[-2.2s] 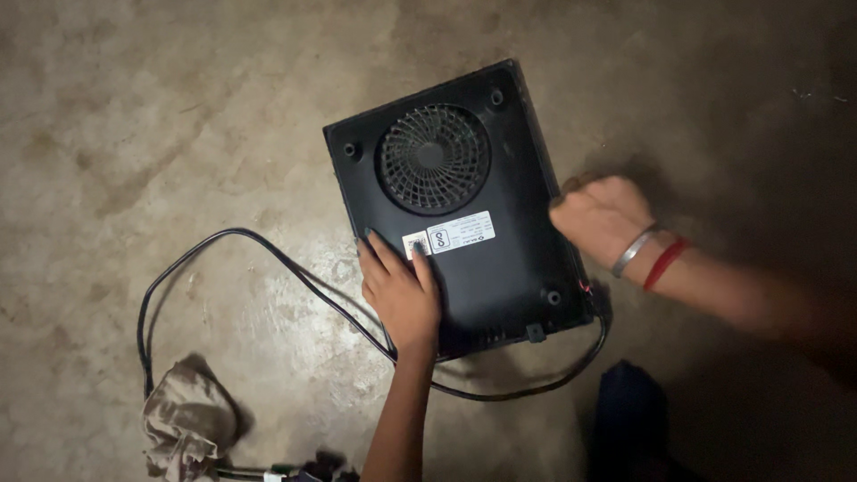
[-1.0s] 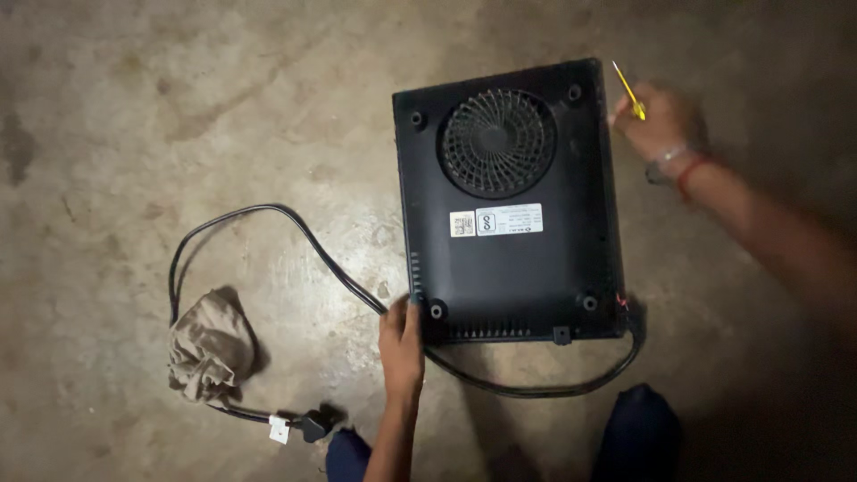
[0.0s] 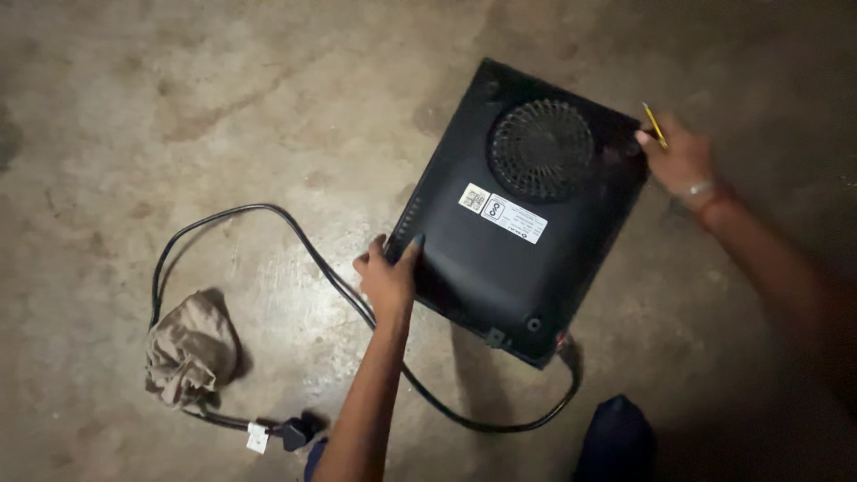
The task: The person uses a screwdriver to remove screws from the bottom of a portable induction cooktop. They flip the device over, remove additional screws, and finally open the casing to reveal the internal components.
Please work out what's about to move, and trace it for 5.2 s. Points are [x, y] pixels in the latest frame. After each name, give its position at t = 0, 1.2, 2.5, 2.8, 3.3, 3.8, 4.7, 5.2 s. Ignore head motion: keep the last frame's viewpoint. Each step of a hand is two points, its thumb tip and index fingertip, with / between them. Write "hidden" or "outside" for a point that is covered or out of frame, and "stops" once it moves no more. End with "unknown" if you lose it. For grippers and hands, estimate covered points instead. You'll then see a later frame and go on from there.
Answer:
black induction cooktop: [514, 209] [493, 211] [479, 212] stops
yellow screwdriver: [660, 137] [671, 277] [633, 301] [629, 294] [661, 278] [693, 292] [693, 281] [766, 227]
left hand: [415, 242]/[380, 238] [430, 259]/[410, 223] [483, 231]/[456, 192] [483, 232]/[454, 192] [477, 225]/[449, 185] [471, 228]/[454, 188] [376, 300]/[358, 242] [339, 288]/[291, 225]
right hand: [640, 136]/[650, 130] [654, 280]/[665, 285] [627, 302]/[638, 303] [630, 303]/[637, 300] [642, 290]/[655, 281] [686, 303]/[694, 293] [718, 304]/[710, 287] [760, 247]/[777, 224]

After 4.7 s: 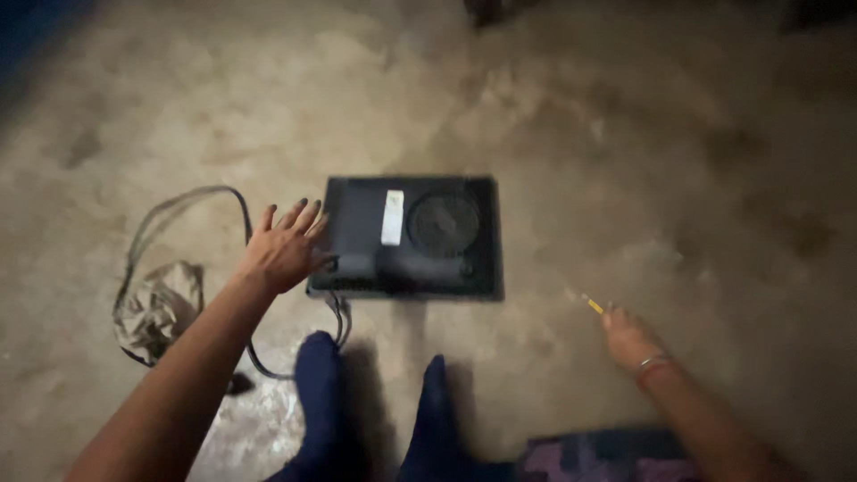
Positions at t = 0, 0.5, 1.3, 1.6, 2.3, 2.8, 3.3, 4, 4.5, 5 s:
black induction cooktop: [408, 234] [408, 234] [408, 234] [408, 234] [408, 234] [408, 234] [415, 191] [428, 200] stops
yellow screwdriver: [596, 307] [616, 238] [673, 150] [657, 200] [548, 255] [517, 277] [513, 268] [547, 261] [561, 261] [553, 263]
left hand: [330, 258]/[325, 214] [304, 224]/[282, 173] [359, 165]/[308, 94] [356, 204]/[311, 145] [344, 271]/[336, 250] [334, 262]/[312, 243] [332, 254]/[321, 248] [334, 247]/[320, 238] [405, 258]/[378, 196] [405, 260]/[379, 200]
right hand: [614, 324]/[610, 313] [613, 252]/[623, 238] [656, 171]/[673, 140] [646, 213]/[659, 194] [557, 264]/[548, 247] [532, 282]/[521, 273] [523, 274]/[511, 260] [543, 268]/[546, 258] [554, 261]/[572, 262] [564, 264]/[566, 269]

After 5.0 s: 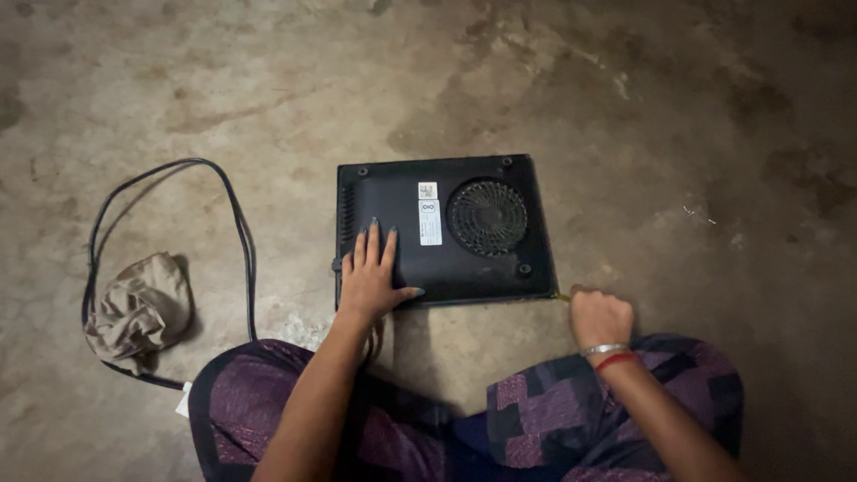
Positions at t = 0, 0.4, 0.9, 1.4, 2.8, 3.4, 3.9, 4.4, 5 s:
black induction cooktop: [442, 229] [442, 229] [441, 223] [441, 228] [441, 228] [441, 228] [441, 228] [441, 228] [416, 240]
yellow screwdriver: [569, 299] [569, 299] [570, 292] hidden [592, 282] [570, 284] [585, 280] [573, 262] [575, 263]
left hand: [417, 295]/[390, 229] [419, 294]/[392, 229] [415, 296]/[386, 233] [337, 299]/[305, 271] [354, 278]/[323, 260] [352, 278]/[324, 257] [359, 278]/[329, 274] [371, 271]/[362, 287] [354, 253]/[287, 261]
right hand: [583, 300]/[583, 304] [563, 300]/[567, 299] [556, 299]/[568, 292] [600, 245]/[587, 249] [582, 285]/[589, 276] [580, 293]/[586, 290] [580, 289]/[587, 281] [561, 270]/[555, 265] [558, 257]/[553, 251]

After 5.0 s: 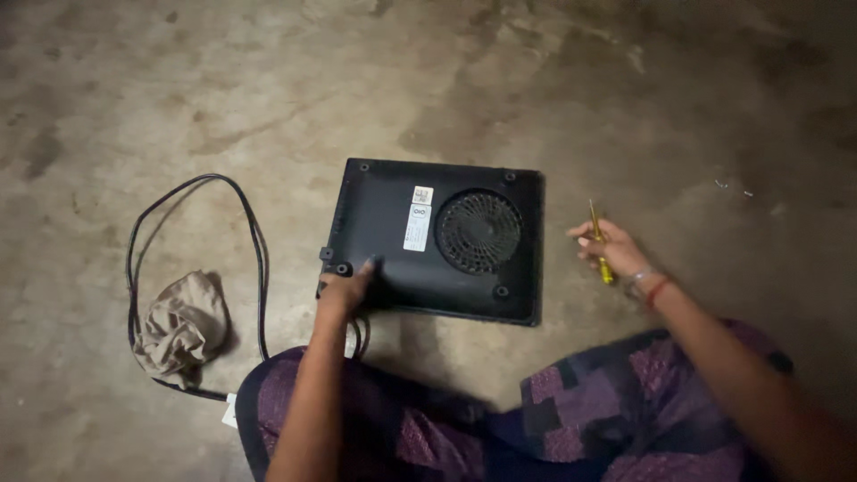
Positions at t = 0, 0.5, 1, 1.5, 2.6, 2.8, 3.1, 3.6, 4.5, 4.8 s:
black induction cooktop: [434, 238] [440, 233] [459, 234] [478, 225] stops
yellow screwdriver: [600, 245] [548, 162] [667, 248] [611, 275] [615, 251] [613, 253] [621, 260] [621, 258] [607, 250] [610, 250]
left hand: [375, 257]/[314, 271] [358, 243]/[332, 264] [431, 255]/[395, 209] [498, 355]/[494, 276] [513, 331]/[490, 272] stops
right hand: [581, 240]/[575, 235] [541, 169]/[540, 169] [652, 259]/[651, 246] [606, 280]/[601, 272] [631, 251]/[619, 247] [628, 250]/[618, 248] [618, 267]/[619, 256] [629, 261]/[631, 254] [620, 248]/[619, 250] [619, 247]/[621, 246]

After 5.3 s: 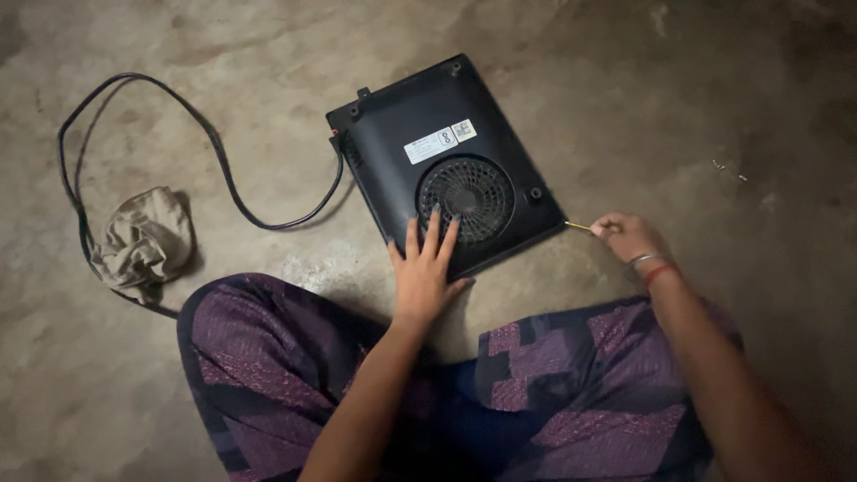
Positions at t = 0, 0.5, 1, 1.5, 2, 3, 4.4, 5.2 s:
black induction cooktop: [446, 163] [446, 163] [446, 163] [446, 163] [441, 171] [453, 168] [421, 190] [420, 172]
yellow screwdriver: [591, 229] [587, 236] [591, 242] [591, 252] [596, 249] [590, 230] [546, 248] [559, 261]
left hand: [468, 284]/[455, 219] [468, 273]/[454, 223] [467, 272]/[456, 222] [358, 229]/[334, 184] [393, 256]/[361, 205] [444, 300]/[390, 230] [348, 227]/[313, 204] [430, 276]/[418, 196]
right hand: [593, 230]/[594, 230] [590, 236]/[586, 240] [589, 235]/[580, 244] [586, 243]/[577, 252] [594, 244]/[587, 252] [589, 236]/[592, 240] [546, 245]/[537, 254] [561, 261]/[567, 262]

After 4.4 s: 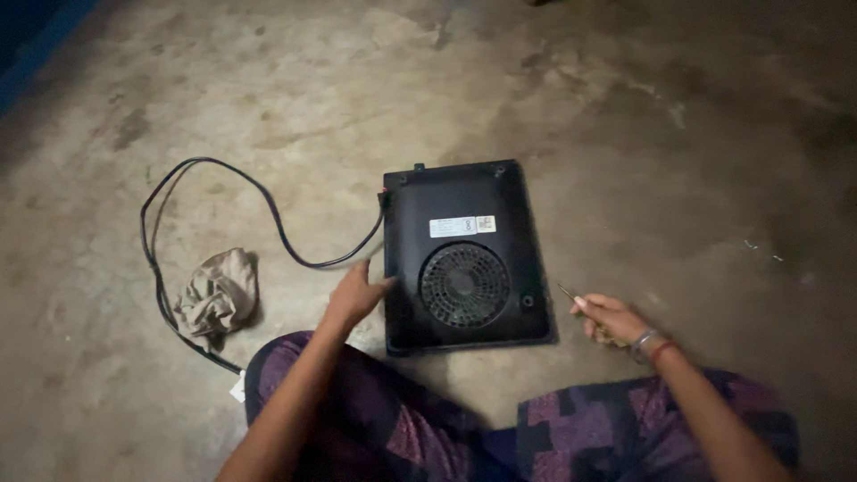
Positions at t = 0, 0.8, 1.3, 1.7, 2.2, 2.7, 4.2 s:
yellow screwdriver: [585, 308] [600, 322] [592, 320] [582, 322] [587, 327] [586, 325] [588, 287]
left hand: [394, 284]/[363, 262] [471, 334]/[461, 257] [494, 322]/[517, 285] [497, 318]/[515, 281] [504, 326]/[513, 278] [496, 315]/[514, 279] [423, 246]/[388, 268]
right hand: [585, 305]/[576, 314] [602, 322]/[608, 323] [594, 320]/[604, 325] [582, 322]/[589, 323] [590, 329]/[586, 330] [584, 322]/[583, 326] [575, 275]/[569, 277]

